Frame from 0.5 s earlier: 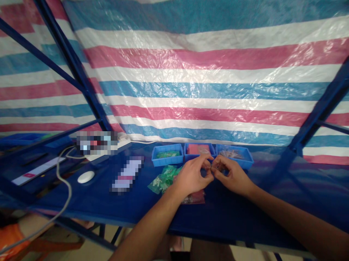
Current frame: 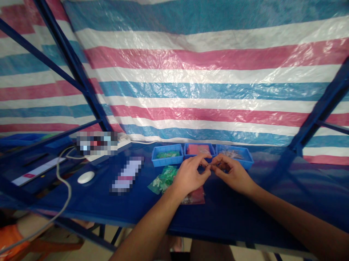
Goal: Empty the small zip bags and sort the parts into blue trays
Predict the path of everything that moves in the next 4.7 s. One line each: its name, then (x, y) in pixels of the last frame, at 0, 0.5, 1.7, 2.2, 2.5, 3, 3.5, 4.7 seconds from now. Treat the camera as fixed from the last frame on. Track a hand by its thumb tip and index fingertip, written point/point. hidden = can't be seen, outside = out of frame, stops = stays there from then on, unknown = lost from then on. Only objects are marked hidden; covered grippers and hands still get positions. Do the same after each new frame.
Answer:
small clear zip bag: (211, 166) (213, 163) (212, 162) (212, 160) (211, 159) (217, 156) (230, 142) hidden
left hand: (208, 168)/(212, 159) (210, 168)/(218, 157) (212, 169)/(216, 160) (208, 163)/(212, 160) (209, 163)/(210, 155) (212, 171)/(211, 165) (217, 177)/(215, 167) (212, 178)/(218, 175)
right hand: (211, 168)/(212, 166) (217, 161)/(215, 155) (217, 160)/(221, 168) (217, 158)/(220, 169) (215, 162)/(211, 160) (220, 158)/(220, 157) (231, 143)/(237, 138) (219, 162)/(217, 162)

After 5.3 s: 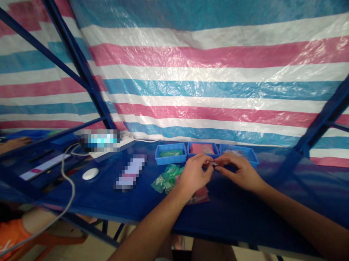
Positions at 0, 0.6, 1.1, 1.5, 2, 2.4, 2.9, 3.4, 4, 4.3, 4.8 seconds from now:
small clear zip bag: (214, 165) (220, 166) (221, 166) (219, 164) (216, 167) (218, 167) (219, 164) (218, 163) (216, 161) stops
left hand: (211, 165)/(215, 162) (217, 172)/(216, 173) (217, 173)/(215, 174) (215, 166)/(218, 167) (214, 171)/(211, 172) (216, 171)/(214, 173) (217, 168)/(217, 168) (214, 165)/(221, 161) (212, 162)/(217, 161) (216, 163)/(219, 162) (214, 162)/(216, 161)
right hand: (218, 169)/(215, 164) (221, 169)/(222, 169) (222, 170)/(223, 172) (220, 165)/(221, 166) (219, 170)/(219, 170) (220, 170)/(219, 169) (220, 167)/(219, 163) (221, 164)/(220, 164) (224, 160)/(219, 163) (223, 161)/(220, 163) (221, 162)/(219, 155)

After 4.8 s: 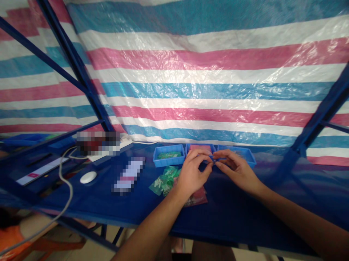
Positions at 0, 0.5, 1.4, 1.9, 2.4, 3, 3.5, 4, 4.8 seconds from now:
small clear zip bag: (213, 160) (214, 160) (224, 154) hidden hidden hidden hidden hidden hidden
pink zip bag of parts: (198, 196) (198, 196) (198, 196) (198, 196) (197, 192) (202, 183) (203, 179) (212, 169) (217, 166)
left hand: (211, 163)/(213, 163) (212, 163)/(214, 155) (204, 167)/(208, 164) (192, 160)/(198, 161) (192, 158)/(199, 161) (196, 161)/(203, 164) (198, 162)/(205, 165) (210, 163)/(211, 158) (210, 165)/(212, 160)
right hand: (218, 164)/(216, 156) (219, 162)/(219, 160) (226, 155)/(224, 153) (207, 212)/(194, 185) (206, 207)/(197, 197) (208, 193)/(198, 190) (208, 196)/(202, 197) (220, 162)/(218, 163) (216, 164)/(218, 155)

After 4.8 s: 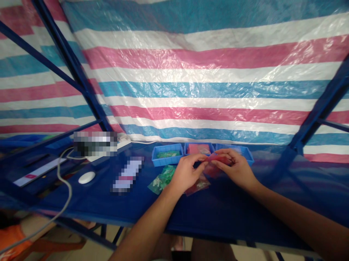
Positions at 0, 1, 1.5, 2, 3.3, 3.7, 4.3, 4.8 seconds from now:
pink zip bag of parts: (214, 165) (212, 157) (213, 156) (209, 158) (212, 158) (211, 158) (211, 156) (211, 154)
left hand: (207, 163)/(210, 159) (213, 169)/(213, 160) (208, 160)/(209, 162) (206, 160)/(203, 144) (211, 164)/(212, 160) (208, 159)/(210, 161) (209, 162)/(208, 154) (209, 159)/(201, 147)
right hand: (214, 162)/(216, 153) (215, 161)/(213, 161) (217, 158)/(217, 151) (215, 160)/(213, 161) (216, 159)/(210, 159) (216, 159)/(218, 147) (217, 158)/(214, 156) (218, 157)/(216, 156)

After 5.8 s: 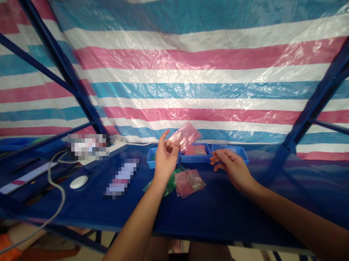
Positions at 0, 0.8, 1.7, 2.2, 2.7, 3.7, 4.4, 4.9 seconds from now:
pink zip bag of parts: (184, 137) (197, 149) stops
pink zip bag of parts: (190, 183) (190, 183) (197, 182) (201, 171) (206, 163) (203, 165) (205, 159) (204, 158)
left hand: (180, 143)/(171, 131) (186, 153)/(198, 152) (198, 158)/(203, 155) (202, 163)/(201, 158) (195, 157)/(201, 150) (201, 160)/(198, 157) (203, 158)/(199, 156) (202, 157)/(202, 159)
right hand: (218, 152)/(214, 155) (216, 154)/(212, 159) (205, 174)/(201, 175) (214, 158)/(211, 161) (213, 158)/(211, 161) (210, 161)/(210, 160) (214, 158)/(215, 158) (216, 155)/(214, 154)

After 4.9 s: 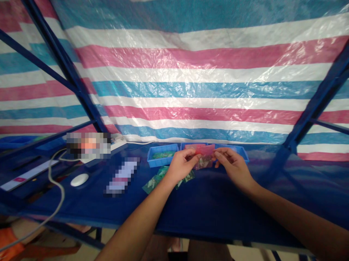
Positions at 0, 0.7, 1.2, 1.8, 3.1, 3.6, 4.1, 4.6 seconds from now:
pink zip bag of parts: (204, 157) (214, 157) (206, 162) (191, 144) (198, 149) stops
green zip bag of parts: (187, 177) (187, 177) (187, 177) (187, 177) (187, 177) (187, 177) (187, 177) (200, 176)
left hand: (202, 156)/(202, 158) (213, 172)/(213, 171) (205, 159)/(203, 145) (192, 148)/(191, 143) (204, 159)/(206, 152) (189, 149)/(192, 144) (197, 154)/(202, 150) (204, 160)/(210, 155)
right hand: (216, 154)/(215, 153) (219, 152)/(217, 155) (210, 159)/(209, 155) (211, 156)/(212, 151) (220, 154)/(217, 151) (197, 193)/(185, 184) (200, 191)/(190, 179) (206, 179)/(200, 179)

